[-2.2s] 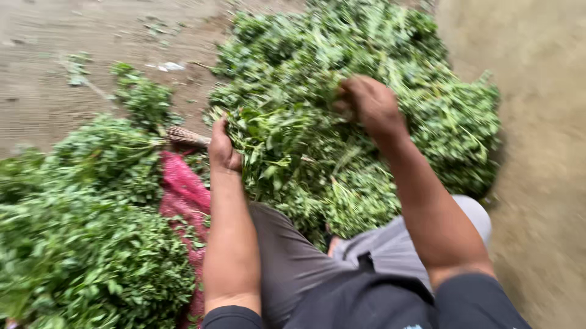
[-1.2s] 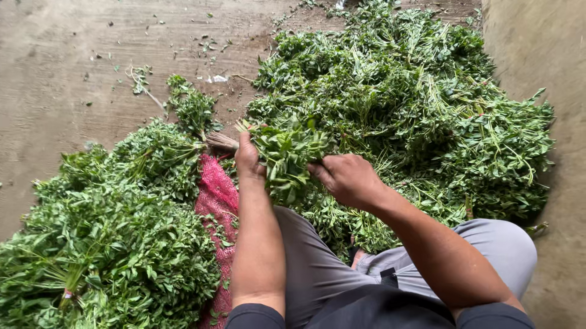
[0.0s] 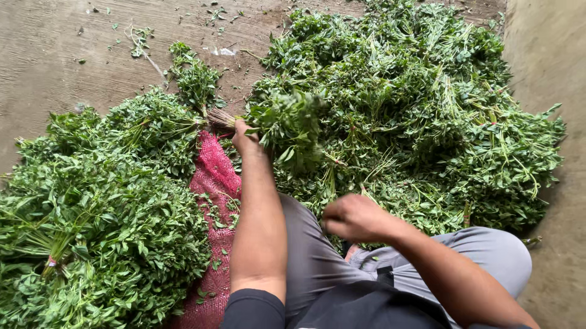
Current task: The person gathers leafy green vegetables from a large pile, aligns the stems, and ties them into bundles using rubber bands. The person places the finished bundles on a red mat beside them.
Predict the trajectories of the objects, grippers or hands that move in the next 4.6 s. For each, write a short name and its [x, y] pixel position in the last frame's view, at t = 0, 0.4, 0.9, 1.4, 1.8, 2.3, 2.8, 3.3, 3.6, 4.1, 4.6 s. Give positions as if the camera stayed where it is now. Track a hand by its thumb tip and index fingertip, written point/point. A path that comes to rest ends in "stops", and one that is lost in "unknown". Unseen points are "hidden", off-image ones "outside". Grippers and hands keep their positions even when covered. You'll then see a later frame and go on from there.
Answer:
bunch of leafy greens: [286, 126] [290, 129] [288, 129] [283, 136] [290, 131] [310, 142] [278, 127] [287, 130] [294, 135] [250, 125] [270, 146]
left hand: [238, 115]/[250, 116] [243, 114]/[254, 114] [240, 113]/[252, 113] [238, 112]/[253, 114] [243, 99]/[252, 97] [273, 92]/[281, 97] [242, 106]/[246, 108] [250, 106]/[256, 103] [255, 105]/[259, 106] [236, 107]/[244, 107] [258, 114]/[267, 109]
right hand: [329, 219]/[327, 215] [315, 171]/[320, 167] [298, 183]/[300, 188] [337, 202]/[337, 195] [321, 139]/[337, 148] [352, 146]/[362, 155] [358, 236]/[365, 235] [360, 161]/[362, 155] [324, 143]/[323, 128] [364, 236]/[357, 226] [331, 154]/[331, 142]

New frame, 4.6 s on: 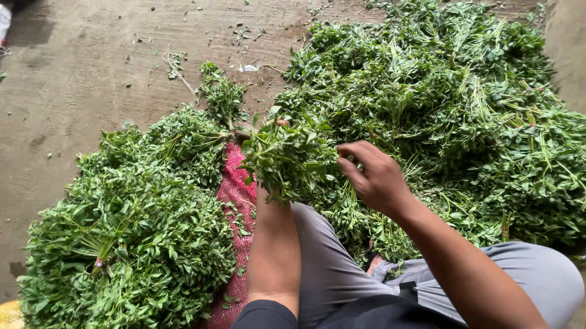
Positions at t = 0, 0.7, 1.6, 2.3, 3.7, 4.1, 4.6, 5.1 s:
bunch of leafy greens: [286, 157] [302, 164] [355, 165] [360, 177] [349, 196] [353, 185] [364, 189] [363, 179]
rubber band: hidden hidden hidden hidden [362, 151] [377, 147] [387, 142] [374, 158]
left hand: [273, 126]/[282, 122] [276, 120]/[289, 120] [352, 139]/[361, 124] [366, 152]/[368, 135] [373, 161]/[374, 153] [364, 149]/[367, 137] [371, 152]/[375, 140] [366, 148]/[366, 142]
right hand: [341, 164]/[341, 152] [338, 170]/[336, 160] [364, 163]/[373, 142] [374, 144]/[376, 137] [378, 168]/[367, 144] [402, 152]/[397, 145] [428, 110]/[419, 116] [406, 160]/[405, 167]

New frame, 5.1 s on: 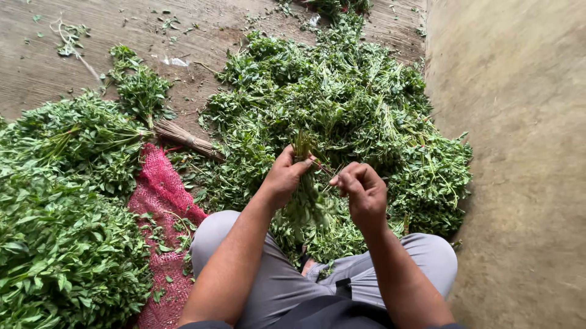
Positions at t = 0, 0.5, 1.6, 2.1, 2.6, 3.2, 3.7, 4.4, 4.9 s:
bunch of leafy greens: [305, 187] [303, 187] [303, 198] [267, 190] [274, 174] [222, 136] [151, 129] [21, 117] [21, 117]
bunch of leafy greens: hidden hidden hidden hidden hidden hidden [409, 125] [414, 145] [352, 179]
rubber band: [322, 168] [323, 154] [323, 181] [322, 178] hidden hidden hidden hidden hidden
left hand: [309, 159]/[309, 153] [314, 180]/[314, 172] [320, 179]/[323, 174] [300, 186]/[310, 172] [276, 154]/[278, 153] [161, 123]/[162, 123] [166, 119]/[165, 116] [267, 145]/[266, 137] [362, 182]/[361, 145]
right hand: [350, 171]/[348, 177] [377, 150]/[347, 145] [335, 189]/[332, 191] [333, 172]/[328, 176] [333, 195]/[332, 185] [351, 199]/[350, 193] [402, 115]/[404, 114] [406, 138]/[416, 137] [363, 169]/[361, 159]

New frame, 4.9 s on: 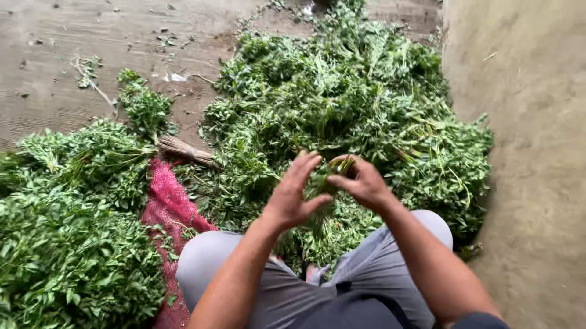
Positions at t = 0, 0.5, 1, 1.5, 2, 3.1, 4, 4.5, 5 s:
bunch of leafy greens: [325, 190] [279, 202] [241, 222] [258, 218] [226, 230] [216, 225] [255, 226] [218, 215] [231, 198]
small bunch of leafy greens: hidden hidden hidden hidden hidden hidden hidden [381, 100] [373, 132]
left hand: [323, 197]/[315, 157] [289, 212]/[273, 168] [259, 218]/[240, 185] [254, 219]/[243, 183] [242, 210]/[229, 183] [223, 206]/[222, 198] [269, 215]/[264, 211] [218, 201]/[222, 205] [233, 188]/[236, 186]
right hand: [335, 179]/[335, 166] [296, 191]/[300, 187] [337, 151]/[341, 151] [274, 215]/[272, 197] [314, 187]/[318, 165] [299, 201]/[303, 193] [294, 212]/[284, 201] [379, 96]/[382, 91] [395, 117]/[397, 117]

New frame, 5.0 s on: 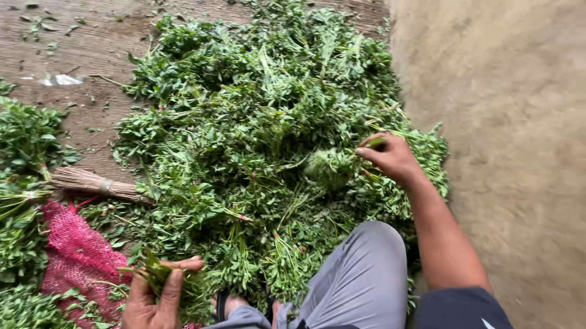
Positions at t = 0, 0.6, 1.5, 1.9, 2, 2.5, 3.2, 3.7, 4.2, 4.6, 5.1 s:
bunch of leafy greens: [174, 288] outside outside outside outside [114, 292] [121, 301] [116, 272] [95, 282] [89, 275] [49, 312]
small bunch of leafy greens: [341, 162] [323, 222] hidden hidden hidden hidden hidden hidden hidden hidden hidden
left hand: [174, 272]/[180, 266] [110, 312]/[117, 292] outside/[183, 300] outside/[194, 301] [184, 319]/[182, 293] [4, 317]/[40, 298] [24, 312]/[57, 287] [6, 312]/[39, 289] outside/[21, 303] outside/[27, 297] outside
right hand: [365, 147]/[365, 144] [348, 204]/[350, 198] outside/[170, 314] outside/[173, 313] outside/[170, 307] [299, 243]/[296, 224] outside outside outside outside outside

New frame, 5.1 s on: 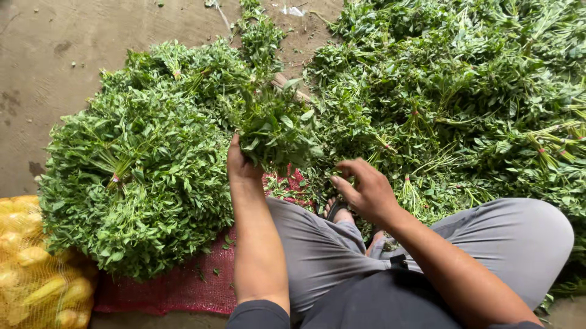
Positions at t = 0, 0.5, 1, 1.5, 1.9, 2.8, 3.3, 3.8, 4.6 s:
bunch of leafy greens: [275, 128] [281, 127] [263, 123] [290, 127] [286, 127] [292, 131] [286, 133] [299, 141] [299, 139]
left hand: [242, 123]/[255, 116] [242, 125]/[256, 113] [231, 132]/[243, 119] [240, 128]/[253, 124] [239, 127]/[252, 123] [243, 122]/[256, 119] [233, 123]/[247, 120] [245, 120]/[255, 120] [246, 121]/[254, 123]
right hand: [332, 183]/[337, 165] [311, 180]/[325, 179] [353, 239]/[357, 228] [316, 151]/[325, 148] [327, 187]/[325, 177] [310, 164]/[307, 166] [338, 212]/[334, 201] [337, 163]/[339, 156] [345, 198]/[347, 189]

